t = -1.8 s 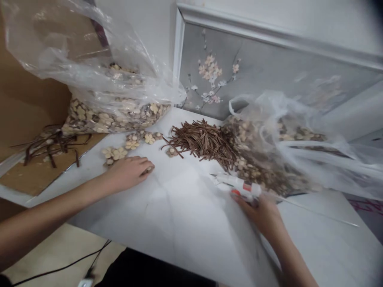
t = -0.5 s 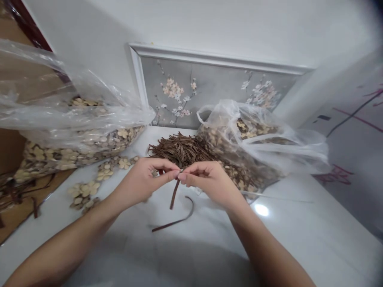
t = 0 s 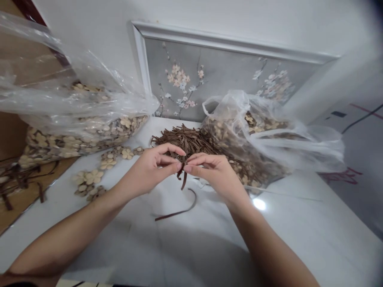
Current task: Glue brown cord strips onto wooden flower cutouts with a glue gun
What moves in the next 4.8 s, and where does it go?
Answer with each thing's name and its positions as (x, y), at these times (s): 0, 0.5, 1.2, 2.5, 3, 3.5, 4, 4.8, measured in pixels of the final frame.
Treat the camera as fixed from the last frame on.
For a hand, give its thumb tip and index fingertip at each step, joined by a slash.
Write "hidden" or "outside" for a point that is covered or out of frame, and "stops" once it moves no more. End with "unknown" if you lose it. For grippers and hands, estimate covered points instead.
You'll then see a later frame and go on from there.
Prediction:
folded brown cord strip: (183, 170) (190, 171) (194, 169) (189, 172) (189, 169) (188, 170) (187, 171) (190, 173)
left hand: (184, 164)/(183, 155) (185, 163)/(181, 150) (196, 172)/(194, 175) (195, 174)/(193, 176) (195, 179)/(192, 183) (194, 178)/(187, 183) (193, 181)/(186, 187) (195, 183)/(189, 188)
right hand: (186, 169)/(186, 167) (191, 161)/(194, 159) (194, 159)/(198, 156) (193, 160)/(195, 156) (196, 159)/(193, 160) (197, 159)/(196, 154) (194, 163)/(193, 151) (195, 160)/(194, 158)

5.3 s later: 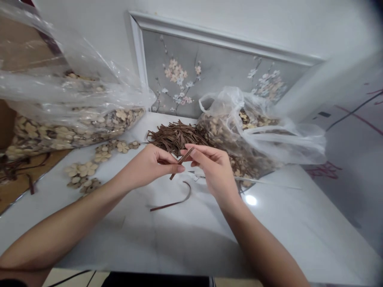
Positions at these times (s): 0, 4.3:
folded brown cord strip: (182, 160) (150, 168)
left hand: (186, 170)/(175, 177) (160, 168)/(152, 183)

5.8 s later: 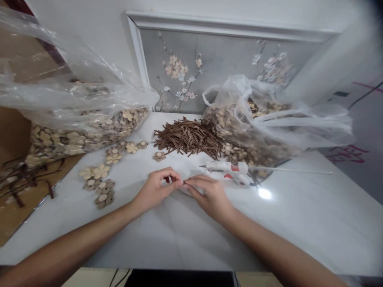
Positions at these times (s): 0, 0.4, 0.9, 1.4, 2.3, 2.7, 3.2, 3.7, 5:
folded brown cord strip: (183, 183) (185, 187) (187, 186) (189, 185) (187, 188) (193, 186) (193, 189) (188, 186) (186, 179)
left hand: (183, 180)/(181, 184) (187, 182)/(185, 184) (188, 183)/(187, 187) (190, 186)/(189, 184) (188, 183)/(187, 190) (191, 191)/(193, 192) (195, 199)/(195, 201) (185, 192)/(185, 196) (180, 179)/(178, 175)
right hand: (186, 186)/(183, 186) (190, 180)/(187, 175) (195, 176)/(192, 172) (198, 175)/(195, 169) (193, 177)/(191, 168) (198, 175)/(193, 167) (197, 177)/(191, 166) (193, 175)/(190, 167) (201, 170)/(199, 161)

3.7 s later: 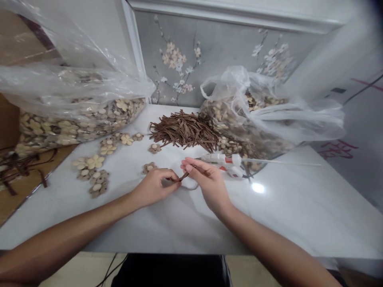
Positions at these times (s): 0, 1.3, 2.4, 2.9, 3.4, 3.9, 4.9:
folded brown cord strip: (182, 177) (181, 170) (184, 210) (179, 177) (181, 175) (183, 176) (178, 178)
left hand: (179, 182)/(179, 186) (174, 169)/(172, 166) (172, 162)/(169, 174) (176, 169)/(176, 172) (184, 179)/(184, 175) (181, 177)/(180, 180) (181, 178)/(184, 184)
right hand: (187, 166)/(185, 159) (195, 161)/(194, 153) (199, 191)/(197, 179) (190, 166)/(193, 157) (187, 171)/(187, 161) (189, 173)/(191, 160) (185, 177)/(185, 162)

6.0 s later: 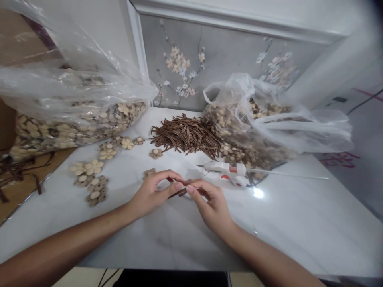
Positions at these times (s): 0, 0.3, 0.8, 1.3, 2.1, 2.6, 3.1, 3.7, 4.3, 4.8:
white hot glue gun: (229, 170) (229, 170) (229, 170) (229, 170) (229, 170) (229, 170) (229, 170) (230, 166) (217, 177) (217, 177)
wooden flower cutout: (149, 173) (149, 173) (149, 173) (150, 174) (151, 174) (163, 191) (169, 183) (178, 166) stops
folded brown cord strip: (180, 191) (184, 187) (177, 198) (167, 188) (138, 171) (149, 184) (159, 180) (168, 175) (170, 178) (170, 178)
left hand: (181, 181)/(182, 182) (185, 192)/(186, 193) (186, 197)/(183, 206) (174, 187)/(169, 195) (147, 178)/(148, 181) (159, 183)/(151, 190) unknown
right hand: (188, 188)/(184, 191) (186, 191)/(182, 192) (185, 190)/(182, 199) (188, 185)/(183, 192) (158, 176)/(154, 169) (163, 199)/(167, 185) (173, 203)/(176, 192) (223, 174)/(227, 177) (212, 185)/(221, 195) (212, 186)/(223, 197)

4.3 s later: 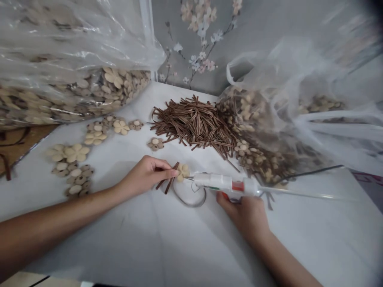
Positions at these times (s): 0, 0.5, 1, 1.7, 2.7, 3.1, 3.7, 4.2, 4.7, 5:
right hand: (220, 191)/(229, 204) (220, 192)/(231, 206) (220, 192)/(228, 203) (220, 193)/(231, 207) (222, 194)/(232, 207) (221, 194)/(231, 206) (221, 194)/(234, 210) (222, 193)/(228, 202) (222, 194)/(229, 202) (222, 194)/(233, 208)

